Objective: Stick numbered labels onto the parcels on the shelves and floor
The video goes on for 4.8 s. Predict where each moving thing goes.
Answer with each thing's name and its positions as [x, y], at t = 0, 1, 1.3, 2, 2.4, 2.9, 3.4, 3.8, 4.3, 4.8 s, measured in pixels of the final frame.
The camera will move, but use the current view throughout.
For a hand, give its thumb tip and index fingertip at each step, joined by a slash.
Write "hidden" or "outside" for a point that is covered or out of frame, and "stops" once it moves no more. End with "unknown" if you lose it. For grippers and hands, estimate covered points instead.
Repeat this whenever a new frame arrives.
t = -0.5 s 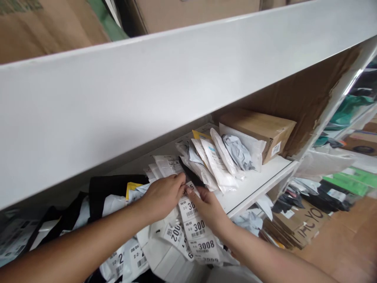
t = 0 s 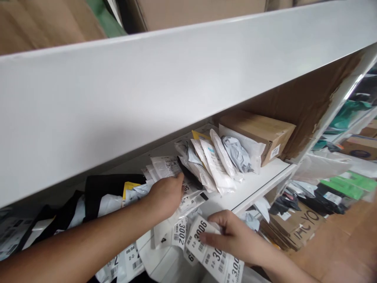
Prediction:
long strip of numbered labels: [213, 255] [216, 226] [212, 224] [216, 234] [228, 237] [218, 232] [217, 220] [218, 217] [219, 216] [220, 214]
clear and black plastic parcel: [190, 171] [194, 179] hidden hidden hidden hidden hidden hidden hidden hidden
label numbered 3007: hidden hidden hidden hidden [209, 214] [206, 215] [209, 207] [211, 204] [210, 198] [209, 193]
left hand: [183, 186]/[181, 183] [188, 186]/[196, 185] [200, 175]/[205, 179] [198, 181]/[196, 178] [200, 179]/[193, 170] [197, 187]/[197, 187] [197, 188]/[197, 185] [197, 189]/[197, 185] [203, 189]/[200, 176] [210, 183]/[207, 186]
right hand: [201, 236]/[211, 246] [211, 196]/[210, 203] [203, 188]/[204, 194] [202, 189]/[201, 188] [214, 217]/[231, 223] [215, 219]/[224, 223] [216, 208]/[222, 216] [218, 205]/[224, 214] [217, 200]/[221, 210] [216, 192]/[224, 205]

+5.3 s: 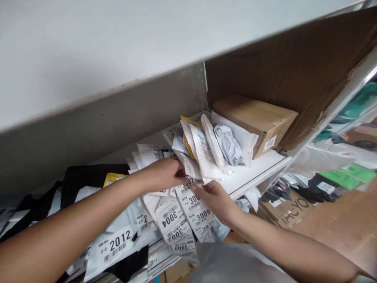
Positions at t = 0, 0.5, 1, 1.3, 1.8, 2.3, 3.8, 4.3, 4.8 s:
long strip of numbered labels: [199, 212] [209, 219] [200, 219] [202, 227] [218, 242] [227, 230] [208, 220] [204, 216] [216, 224]
small clear plastic parcel: [188, 165] [187, 166] [186, 166] [186, 166] [186, 169] [192, 175] [186, 167] [187, 164] [189, 166]
label numbered 3007: [186, 186] [194, 193] [186, 190] [186, 188] [185, 190] hidden hidden hidden hidden
label numbered 3008: hidden hidden hidden hidden [202, 224] [217, 205] [190, 192] [190, 182] [189, 177]
left hand: [188, 181]/[185, 180] [186, 181]/[184, 174] [189, 184]/[184, 178] [187, 179]/[183, 178] [184, 203]/[191, 190] [173, 182]/[185, 169] [181, 184]/[187, 182] [192, 176]/[185, 177] [192, 171]/[188, 170]
right hand: [191, 186]/[196, 197] [204, 200]/[197, 204] [190, 187]/[196, 200] [191, 199]/[191, 204] [213, 235]/[211, 236] [221, 211]/[218, 216] [198, 190]/[195, 198] [199, 177]/[202, 190] [207, 202]/[204, 201]

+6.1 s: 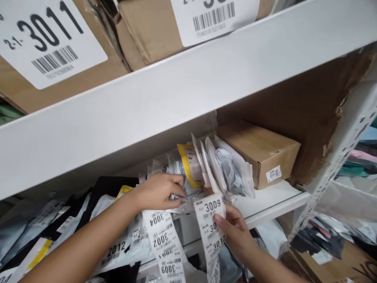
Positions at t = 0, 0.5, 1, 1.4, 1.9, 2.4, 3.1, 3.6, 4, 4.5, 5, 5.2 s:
long strip of numbered labels: [211, 232] [191, 227] [193, 233] [194, 236] [201, 238] [208, 237] [212, 230] [207, 227] [206, 228] [200, 233] stops
small pale grey parcel: [178, 173] [185, 176] [179, 172] [178, 172] [185, 178] [182, 171] [178, 163] hidden hidden hidden hidden hidden
yellow-edged parcel: [190, 164] [190, 164] [190, 164] [190, 164] [190, 164] [190, 164] [198, 157] [194, 157] [185, 164] stops
label numbered 3009: [210, 207] [179, 192] [182, 190] [184, 186] [185, 187] [185, 181] hidden hidden hidden hidden hidden hidden
label numbered 3010: hidden hidden hidden [187, 202] [196, 208] [204, 207] [218, 207] [208, 202] [200, 190] [191, 192] [193, 187] hidden
left hand: [181, 196]/[183, 201] [182, 188]/[190, 174] [184, 186]/[181, 187] [183, 184]/[184, 183] [181, 180]/[179, 176] unknown
right hand: [212, 217]/[206, 212] [183, 200]/[179, 202] unknown

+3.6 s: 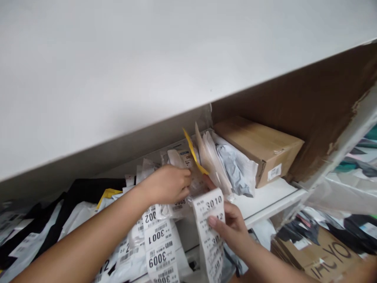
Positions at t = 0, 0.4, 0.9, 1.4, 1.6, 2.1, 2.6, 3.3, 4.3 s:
long strip of numbered labels: [211, 234] [211, 235] [203, 242] [200, 243] [201, 242] [227, 257] [210, 257] [209, 254] [199, 245]
yellow-edged parcel: [196, 154] [185, 162] [185, 162] [185, 162] [185, 162] [185, 162] [185, 162] [192, 153] [183, 157]
label numbered 3010: [210, 204] [200, 191] [189, 193] [191, 186] hidden hidden hidden [189, 174] hidden
left hand: [188, 185]/[185, 187] [196, 180]/[201, 171] [199, 172]/[203, 170] [191, 183]/[195, 178] [191, 180]/[192, 178] [190, 180]/[191, 177] [191, 174]/[193, 170] [180, 167]/[177, 156] [193, 179]/[199, 171]
right hand: [208, 216]/[205, 212] [202, 208]/[199, 207] [196, 201]/[194, 193] [198, 191]/[200, 198] [198, 195]/[200, 200] [201, 213]/[204, 220] [196, 227]/[193, 229] [201, 227]/[207, 233] [190, 217]/[187, 215]

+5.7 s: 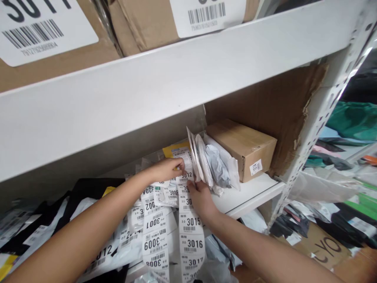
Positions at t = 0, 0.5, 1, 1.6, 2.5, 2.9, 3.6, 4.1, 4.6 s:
long strip of numbered labels: [190, 224] [191, 223] [205, 229] [188, 239] [193, 231] [196, 229] [215, 231] [212, 254] [189, 226]
yellow-edged parcel: [178, 154] [177, 154] [169, 155] [170, 149] stops
flat white parcel: [194, 156] [194, 156] [194, 156] [184, 158] [171, 156] [170, 156] [171, 155] [171, 154] [166, 154]
white parcel with blue mark: [200, 161] [200, 161] [200, 161] [200, 161] [200, 161] [200, 161] [200, 161] [187, 166] [181, 164]
label numbered 3014: hidden hidden hidden hidden hidden hidden hidden [204, 225] [180, 185]
left hand: [186, 173]/[182, 172] [185, 171]/[182, 172] [179, 175]/[180, 176] [177, 170]/[178, 159] [184, 180]/[184, 179] [183, 176]/[181, 177] unknown
right hand: [187, 179]/[186, 186] [189, 177]/[186, 182] [191, 192]/[196, 205] [180, 216]/[179, 214] [190, 182]/[189, 187] [188, 186]/[190, 191] [199, 197]/[202, 208] [205, 227]/[203, 224] [185, 188]/[187, 198]

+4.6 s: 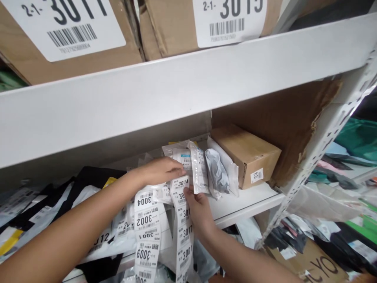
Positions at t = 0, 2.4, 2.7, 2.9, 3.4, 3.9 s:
long strip of numbered labels: [184, 224] [196, 223] [199, 228] [206, 237] [216, 243] [214, 224]
white parcel with blue mark: [183, 164] hidden hidden [195, 172] [188, 156] [188, 156]
label numbered 3014: [181, 184] [210, 179] [210, 179] [210, 179] [210, 179] hidden
right hand: [185, 187]/[185, 197] [197, 212]/[197, 211] [201, 215]/[204, 216] [208, 224]/[211, 222] [213, 224]/[214, 224] [217, 198]/[204, 204]

